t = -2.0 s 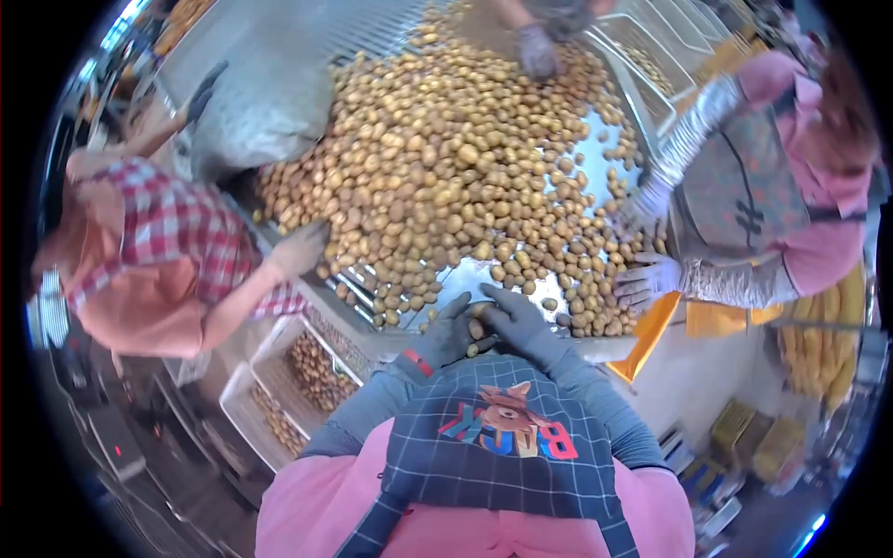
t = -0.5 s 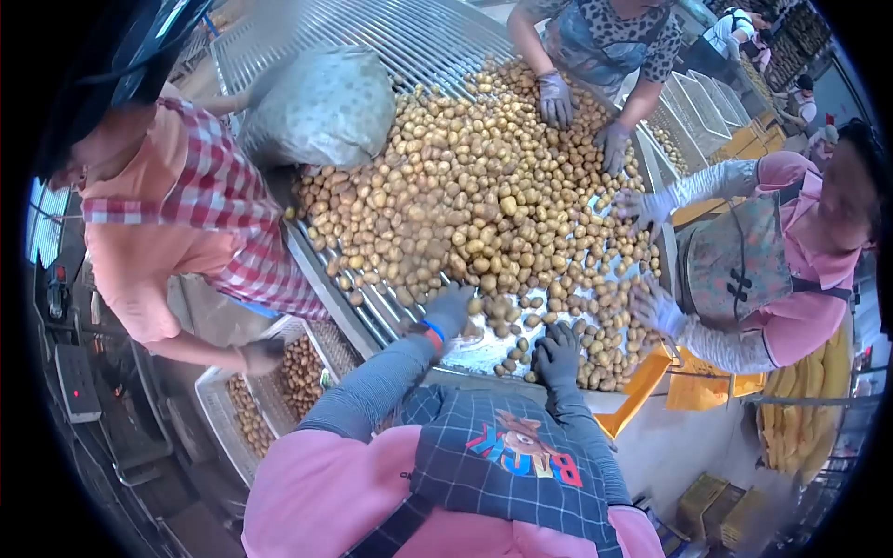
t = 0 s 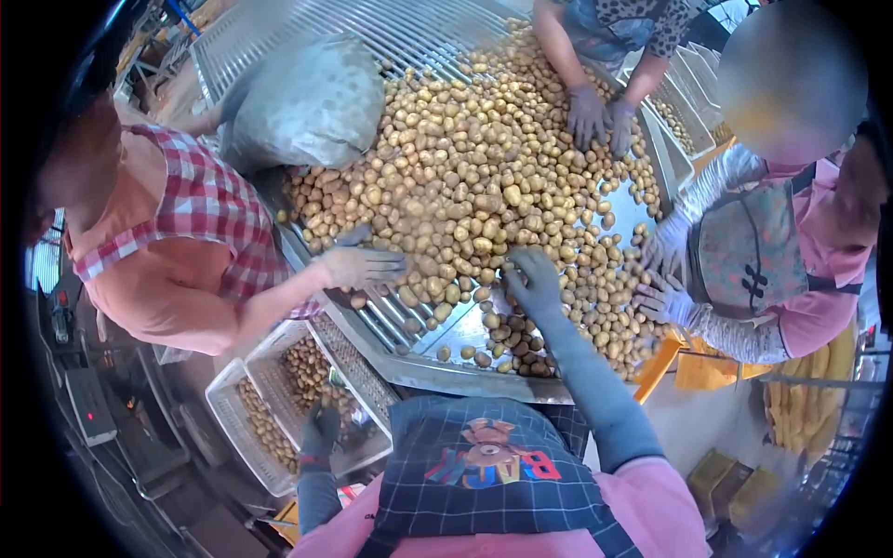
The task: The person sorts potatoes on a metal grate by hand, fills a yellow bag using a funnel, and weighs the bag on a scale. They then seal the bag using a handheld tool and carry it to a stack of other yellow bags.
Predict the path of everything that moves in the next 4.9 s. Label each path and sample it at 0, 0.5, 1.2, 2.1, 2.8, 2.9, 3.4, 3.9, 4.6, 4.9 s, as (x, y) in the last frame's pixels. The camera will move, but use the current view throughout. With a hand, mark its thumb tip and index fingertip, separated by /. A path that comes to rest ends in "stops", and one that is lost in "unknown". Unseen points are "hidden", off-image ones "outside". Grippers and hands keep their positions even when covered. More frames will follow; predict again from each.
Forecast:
left hand: (316, 403)/(325, 402) (385, 375)/(383, 365) (519, 203)/(513, 187) (340, 374)/(351, 358) (347, 427)/(346, 427) (335, 409)/(323, 408) (429, 269)/(400, 242) (434, 334)/(454, 325) (319, 389)/(313, 381) (389, 263)/(371, 243)
right hand: (515, 268)/(515, 257) (524, 306)/(522, 293) (588, 395)/(587, 388) (558, 304)/(559, 292) (471, 379)/(456, 361) (524, 372)/(509, 356) (493, 322)/(496, 311) (491, 328)/(486, 312) (420, 346)/(423, 332) (509, 324)/(512, 316)

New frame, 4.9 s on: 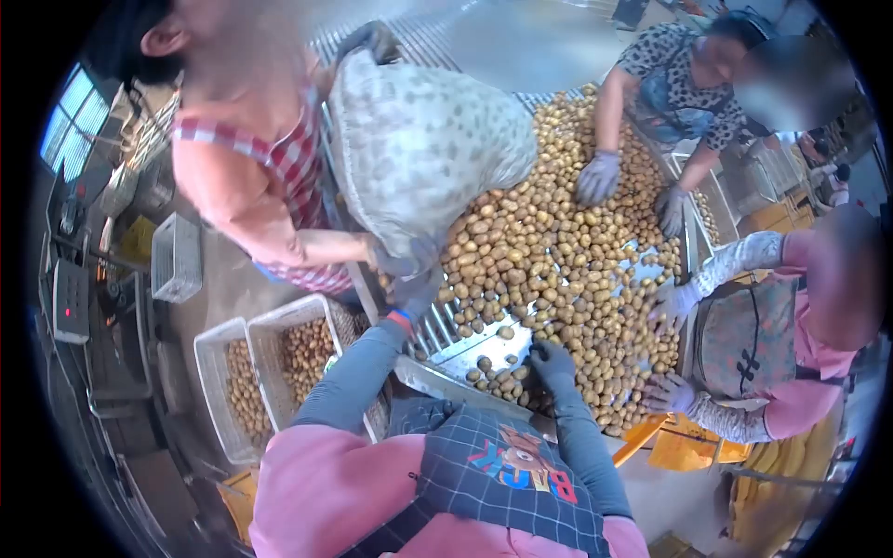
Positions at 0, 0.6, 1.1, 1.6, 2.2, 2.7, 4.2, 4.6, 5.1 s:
oblong yellow potato: hidden hidden (228, 408) (140, 425) hidden hidden hidden hidden hidden
left hand: (441, 272)/(429, 249) (460, 320)/(465, 311) (334, 389)/(330, 381) (364, 402)/(348, 399) (399, 345)/(379, 317) (533, 296)/(528, 262) (493, 344)/(487, 313) (501, 254)/(502, 240) (509, 275)/(518, 261)
right hand: (530, 356)/(533, 349) (564, 336)/(556, 331) (228, 419)/(215, 381) (169, 426)/(145, 397) (528, 383)/(524, 367) (548, 426)/(549, 419) (537, 393)/(537, 372) (579, 356)/(587, 343) (589, 373)/(593, 363)

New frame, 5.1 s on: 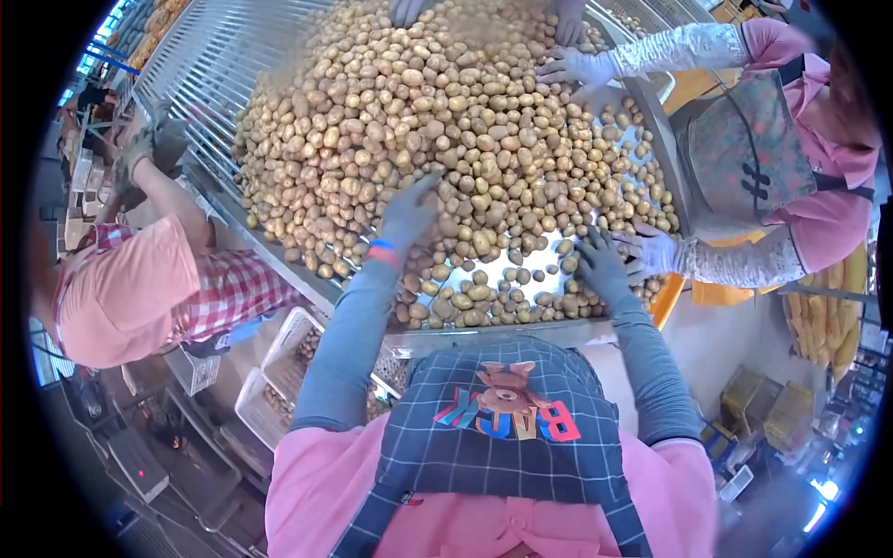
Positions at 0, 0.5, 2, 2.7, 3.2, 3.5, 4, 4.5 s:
metal wire bag stand: (647, 360) (647, 360) (647, 360) (647, 360) (647, 360) (647, 360) (647, 360) (710, 258)
left hand: (427, 202)/(431, 181) (371, 317)/(364, 306) (328, 386)/(321, 379) (461, 232)/(444, 201) (500, 285)/(502, 267) (358, 310)/(369, 297) (286, 331)/(284, 313) (571, 381)/(570, 374)
right hand: (576, 260)/(577, 245) (559, 271)/(544, 256) (576, 252)/(577, 242) (480, 172)/(481, 168) (504, 261)/(509, 232) (509, 309)/(502, 291) (638, 306)/(639, 287) (690, 275)/(689, 260)

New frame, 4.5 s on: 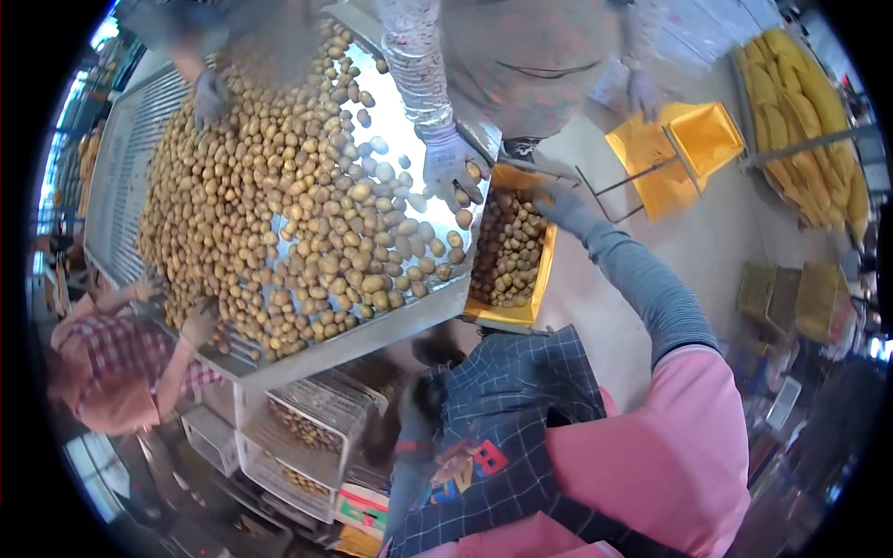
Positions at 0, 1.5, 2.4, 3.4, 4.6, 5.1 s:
yellow woven bag of potatoes: (509, 248) (708, 341) (711, 355) (697, 347) (785, 384) (806, 400)
metal wire bag stand: (537, 172) (686, 386) stops
left hand: (416, 383)/(423, 373) (739, 303)/(729, 295) (724, 359)/(722, 348) (725, 354)/(717, 351) (800, 344)/(801, 347) (830, 347)/(829, 347)
right hand: (535, 205)/(532, 187) (710, 345)/(696, 359) (720, 336)/(714, 326) (669, 331)/(657, 325) (767, 423)/(769, 422) (787, 448)/(786, 447)

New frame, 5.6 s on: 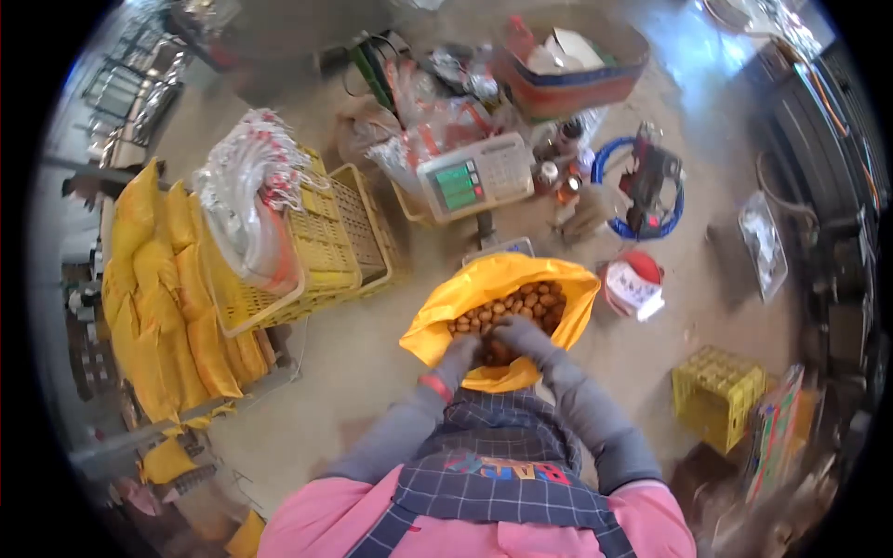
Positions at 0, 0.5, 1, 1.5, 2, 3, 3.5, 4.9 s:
yellow woven bag of potatoes: (502, 315) (509, 313) (500, 309) (503, 299) (522, 318) (571, 307) (581, 295) (508, 311)
metal wire bag stand: (620, 469) (620, 469) (555, 454) (555, 456) (611, 449) (762, 210) (706, 190) (702, 206)
left hand: (482, 340)/(488, 338) (470, 320)/(486, 332) (485, 310)/(474, 298) (489, 328)/(478, 312) (496, 336)/(495, 317) (564, 345)/(548, 325) (642, 425)/(625, 426) (514, 357)/(523, 342)
right hand: (493, 332)/(490, 331) (533, 286)/(540, 287) (522, 525)/(527, 527) (537, 534)/(534, 524) (630, 511)/(628, 509) (814, 257)/(812, 263) (753, 222)/(749, 222) (502, 317)/(494, 318)

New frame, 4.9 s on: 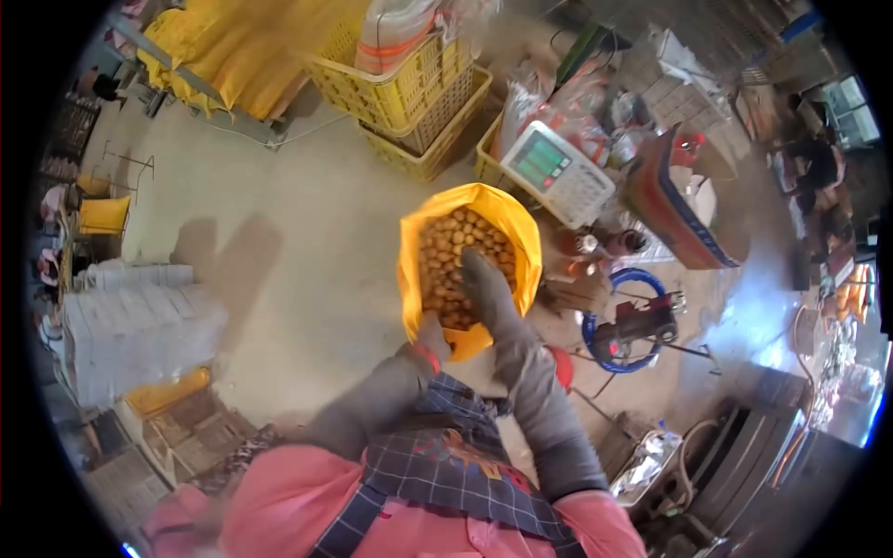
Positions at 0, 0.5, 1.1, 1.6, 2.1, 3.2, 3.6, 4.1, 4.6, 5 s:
yellow woven bag of potatoes: (469, 268) (475, 277) (469, 266) (469, 266) hidden (400, 335) (429, 291) (463, 260) (463, 252) (463, 252)
handful of potatoes: hidden hidden (445, 304) (256, 451) outside hidden hidden hidden hidden hidden
handful of potatoes: hidden hidden hidden hidden hidden hidden hidden hidden (442, 285) (423, 299)
left hand: (434, 298)/(450, 299) (427, 260)/(452, 268) (422, 298)/(444, 287) (247, 444)/(247, 426) outside (252, 514)/(243, 505) (313, 403)/(336, 395) (418, 265)/(448, 262) (431, 256)/(449, 262) (409, 271)/(430, 278)
right hand: (472, 257)/(462, 253) (461, 261)/(472, 251) (426, 295)/(440, 279) (237, 461)/(230, 447) outside (341, 394)/(345, 387) (410, 297)/(396, 286) (457, 211)/(467, 206) (435, 268)/(445, 265) (414, 277)/(429, 265)

